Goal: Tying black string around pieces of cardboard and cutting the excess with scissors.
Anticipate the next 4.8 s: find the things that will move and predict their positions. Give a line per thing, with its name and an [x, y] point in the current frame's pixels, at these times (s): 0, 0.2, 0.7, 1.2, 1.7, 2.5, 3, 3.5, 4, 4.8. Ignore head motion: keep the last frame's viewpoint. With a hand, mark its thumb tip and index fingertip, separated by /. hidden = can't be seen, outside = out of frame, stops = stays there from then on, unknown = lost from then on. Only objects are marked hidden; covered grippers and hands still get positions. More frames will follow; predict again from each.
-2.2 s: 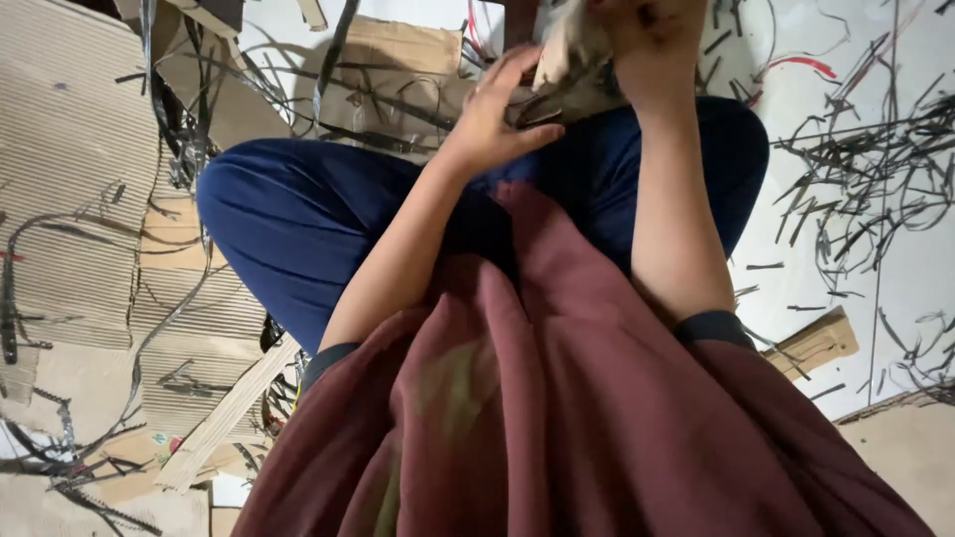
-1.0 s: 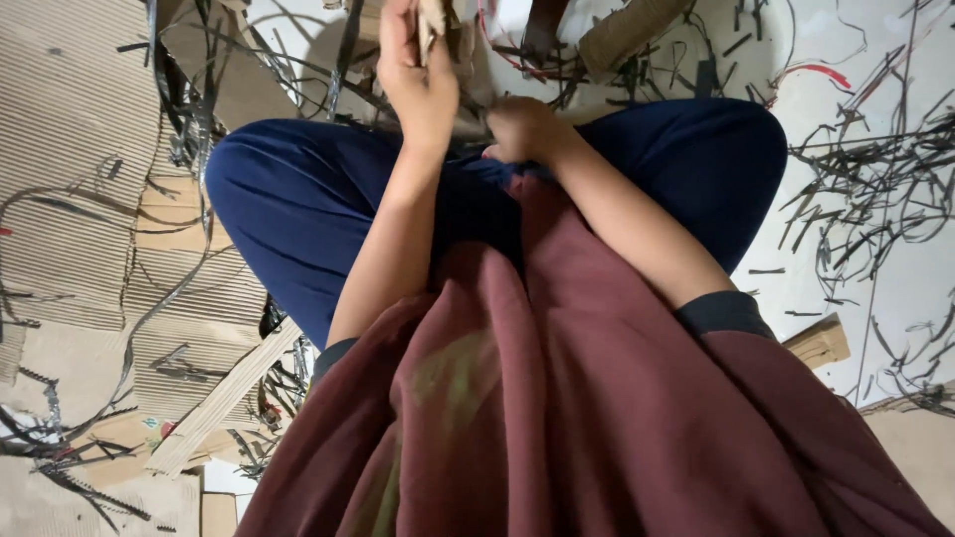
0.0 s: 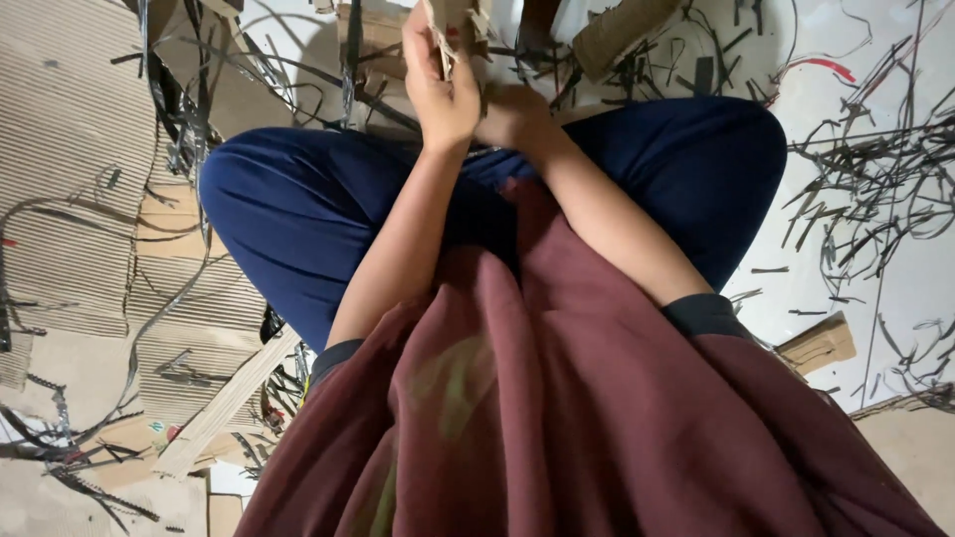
curved brown cardboard piece: [454, 27] [414, 59] [419, 46] [544, 68] [555, 15] [592, 37] stops
black string: hidden hidden hidden hidden hidden [567, 64] [580, 102] [518, 56] [530, 77] [525, 88]
black-handled scissors: [494, 70] [493, 69] [492, 98] hidden hidden [552, 146] stops
left hand: [459, 60]/[433, 5] [451, 59]/[450, 41] [454, 63]/[442, 36] [533, 66]/outside [591, 82]/[504, 2] [564, 35]/outside [521, 74]/[500, 31] [508, 85]/[535, 73] [539, 104]/[563, 85] [506, 84]/[515, 68]
right hand: [468, 121]/[486, 113] [479, 85]/[524, 40] [504, 125]/[510, 125] [519, 127]/[517, 132] [547, 127]/[533, 132] [580, 69]/[576, 61] [717, 34]/[659, 60] [677, 40]/[634, 36] [538, 119]/[540, 98] [565, 128]/[550, 109]

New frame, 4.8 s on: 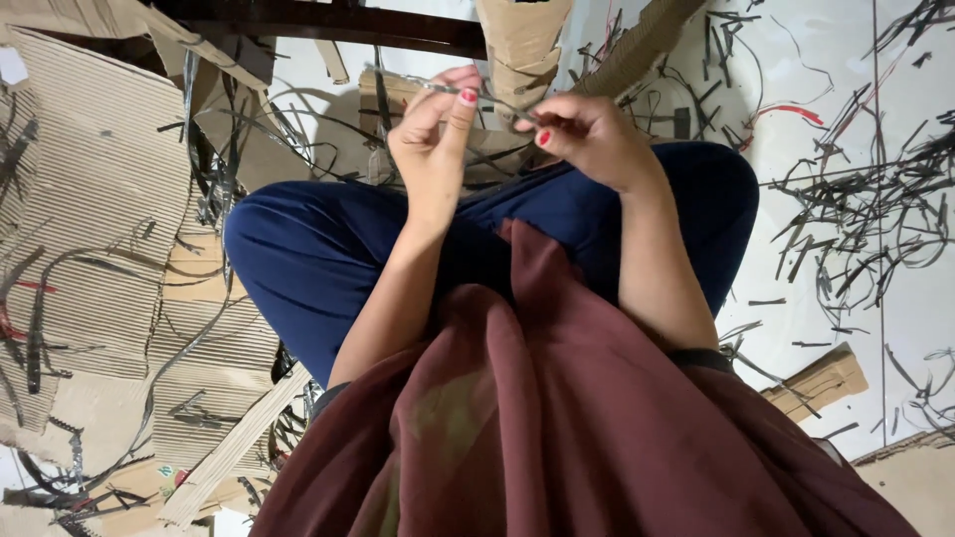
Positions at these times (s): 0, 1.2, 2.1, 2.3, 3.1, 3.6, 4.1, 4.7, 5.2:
curved brown cardboard piece: [522, 33] [522, 33] [522, 33] [522, 33] [522, 33] [522, 33] [522, 33] [512, 19] outside
black string: [495, 104] outside outside outside outside outside outside [522, 32] [493, 63]
left hand: [476, 100]/[482, 85] [406, 88]/[400, 67] outside outside outside outside outside [433, 81]/[424, 34] [489, 109]/[497, 101]
right hand: [537, 140]/[522, 123] outside outside outside outside outside outside [491, 46]/[571, 3] [510, 12]/[568, 5]

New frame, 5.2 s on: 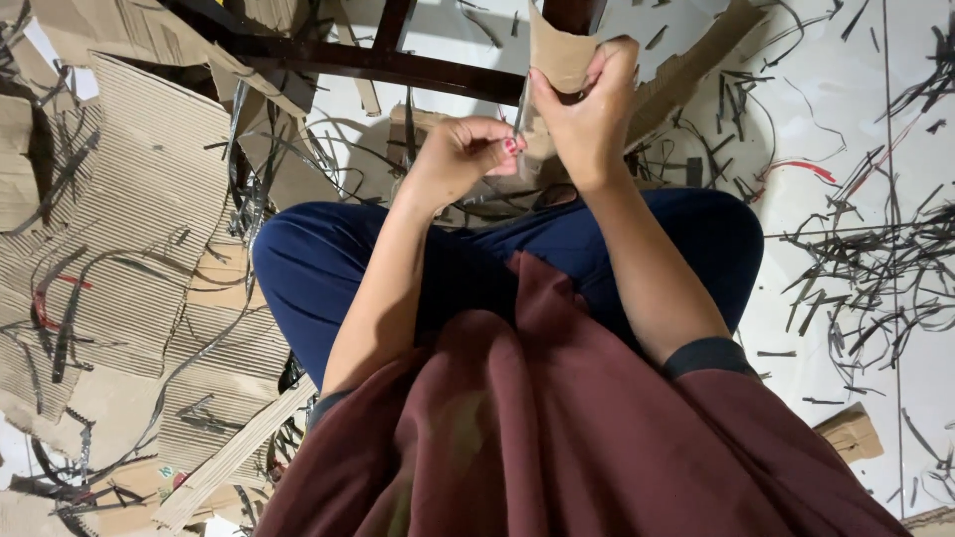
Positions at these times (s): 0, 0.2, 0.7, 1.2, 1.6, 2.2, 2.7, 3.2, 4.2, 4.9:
curved brown cardboard piece: [561, 54] [562, 48] [550, 37] [545, 32] [544, 37] [542, 40] [546, 41] [541, 47] stops
black string: [522, 110] [532, 102] [573, 78] [558, 94] [584, 58] [588, 63] [575, 73] [560, 66] [547, 84] [539, 73]
left hand: [516, 150]/[523, 143] [529, 137]/[540, 122] [558, 100]/[565, 89] [545, 89]/[571, 71] [553, 92]/[573, 72] [553, 94]/[576, 73] [547, 95]/[574, 88] [543, 95]/[539, 89] [539, 97]/[542, 71] [521, 87]/[530, 90]
right hand: [539, 69]/[591, 65] [539, 63]/[589, 67] [530, 96]/[575, 64] [523, 90]/[578, 52] [621, 77]/[595, 68] [582, 92]/[578, 90] [575, 87]/[572, 94] [560, 63]/[573, 64] [556, 87]/[552, 84] [564, 91]/[560, 98]

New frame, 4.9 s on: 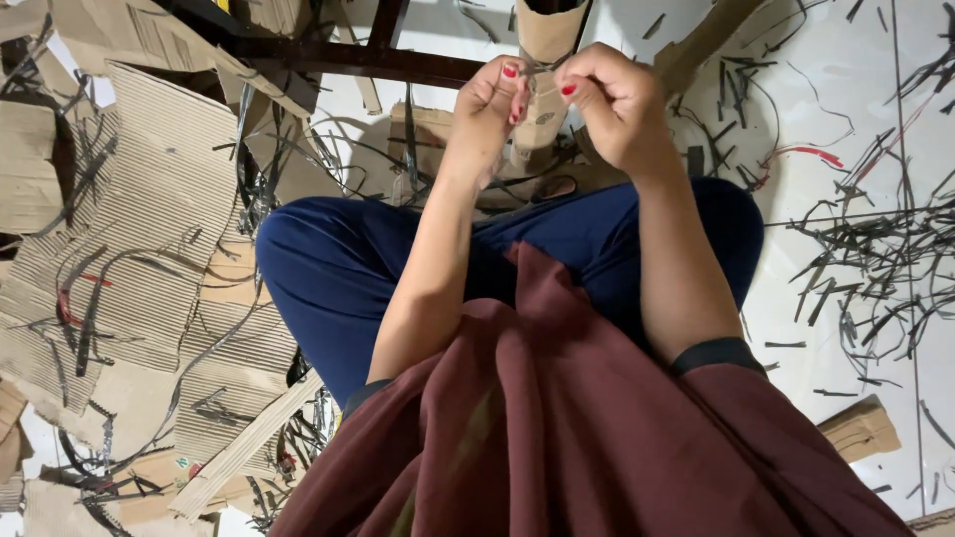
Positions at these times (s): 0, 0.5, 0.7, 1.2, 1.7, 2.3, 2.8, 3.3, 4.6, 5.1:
black string: [543, 66] [543, 65] [536, 70] [528, 59] [531, 52] [524, 55] [543, 64] [556, 70] [545, 68] [547, 82]
left hand: [525, 80]/[534, 83] [497, 56]/[513, 48] [501, 66]/[511, 58] [495, 55]/[509, 47] [528, 71]/[515, 51] [519, 73]/[522, 68] [525, 75]/[532, 73] [544, 90]/[557, 71] [542, 79]/[514, 41] [546, 104]/[522, 41]
right hand: [568, 84]/[564, 91] [553, 92]/[550, 104] [522, 117]/[524, 123] [545, 65]/[553, 74] [539, 62]/[549, 69] [537, 60]/[544, 68] [561, 60]/[559, 71] [550, 110]/[552, 106] [558, 77]/[554, 74] [571, 86]/[548, 80]

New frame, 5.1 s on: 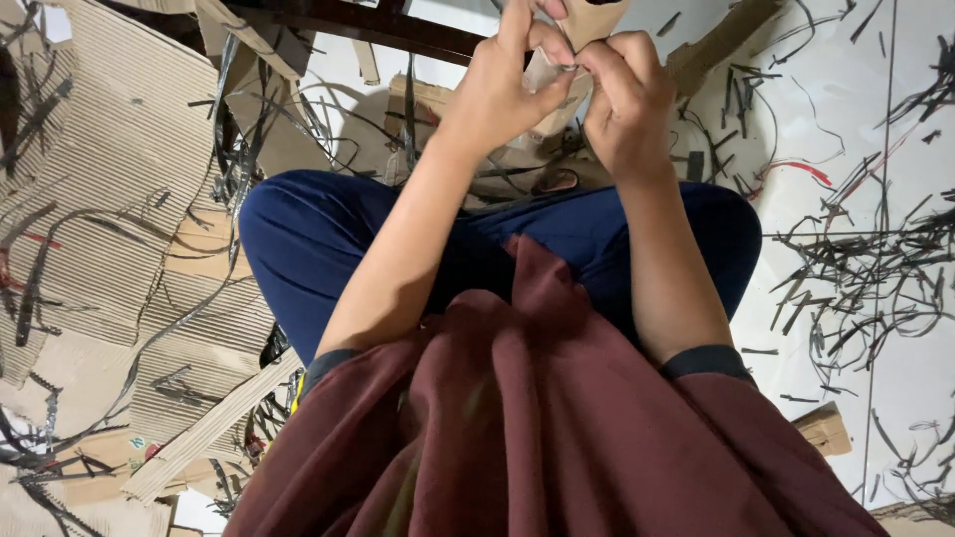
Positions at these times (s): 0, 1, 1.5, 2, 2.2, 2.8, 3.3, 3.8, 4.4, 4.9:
black string: [576, 57] [580, 55] [577, 50] [577, 49] [570, 50] [563, 45] [565, 43] [562, 52] [555, 48] [571, 44]
left hand: [569, 81]/[558, 7] [566, 61]/[531, 8] [570, 62]/[543, 5] [560, 67]/[535, 15] [556, 63]/[531, 16] [558, 70]/[534, 17] [555, 73]/[525, 19] [554, 80]/[539, 36] [524, 65]/[523, 54] [544, 83]/[530, 47]
right hand: [600, 64]/[578, 55] [579, 68]/[583, 64] [570, 60]/[577, 61] [573, 51]/[580, 52] [576, 55]/[571, 49] [576, 63]/[576, 63] [578, 67]/[573, 66] [576, 74]/[575, 63] [596, 50]/[615, 75] [601, 46]/[620, 72]

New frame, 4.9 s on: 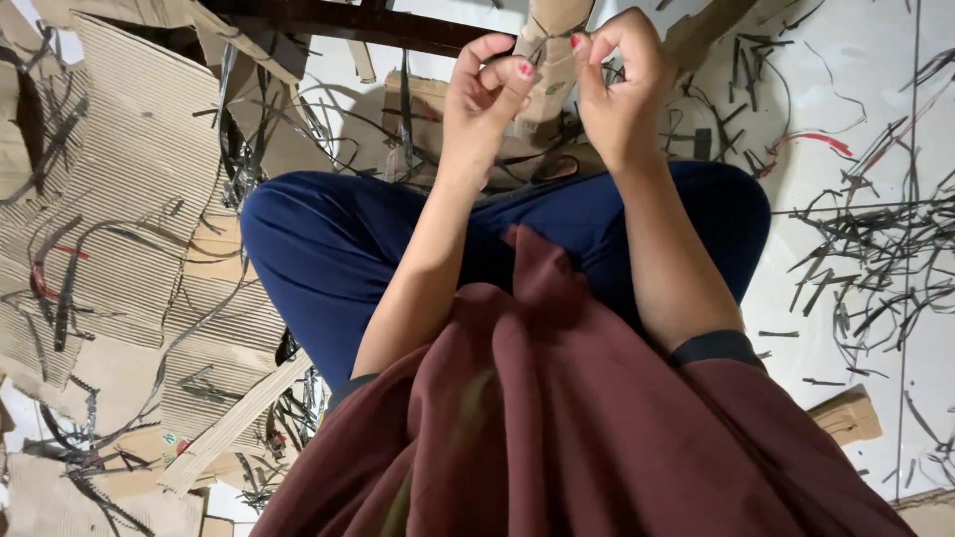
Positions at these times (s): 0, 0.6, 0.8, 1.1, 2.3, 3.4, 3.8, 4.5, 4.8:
black string: [549, 37] [539, 44] hidden hidden hidden [551, 58] [549, 73] stops
black-handled scissors: [549, 169] [549, 169] [549, 169] [549, 169] [487, 150] [629, 151] [614, 140] stops
left hand: [526, 79]/[510, 44] [477, 61]/[463, 69] [454, 64]/[442, 58] [434, 91]/[419, 111] [487, 172]/[468, 137] [522, 88]/[507, 52] [529, 89]/[518, 69] [524, 89]/[528, 87] [528, 91]/[532, 87]
right hand: [579, 37]/[599, 62] [574, 39]/[588, 63] [573, 58]/[587, 70] [558, 122]/[545, 115] [498, 142]/[495, 132] [665, 187]/[649, 179] [634, 201]/[629, 161] [626, 191]/[615, 178] [632, 180]/[634, 185]

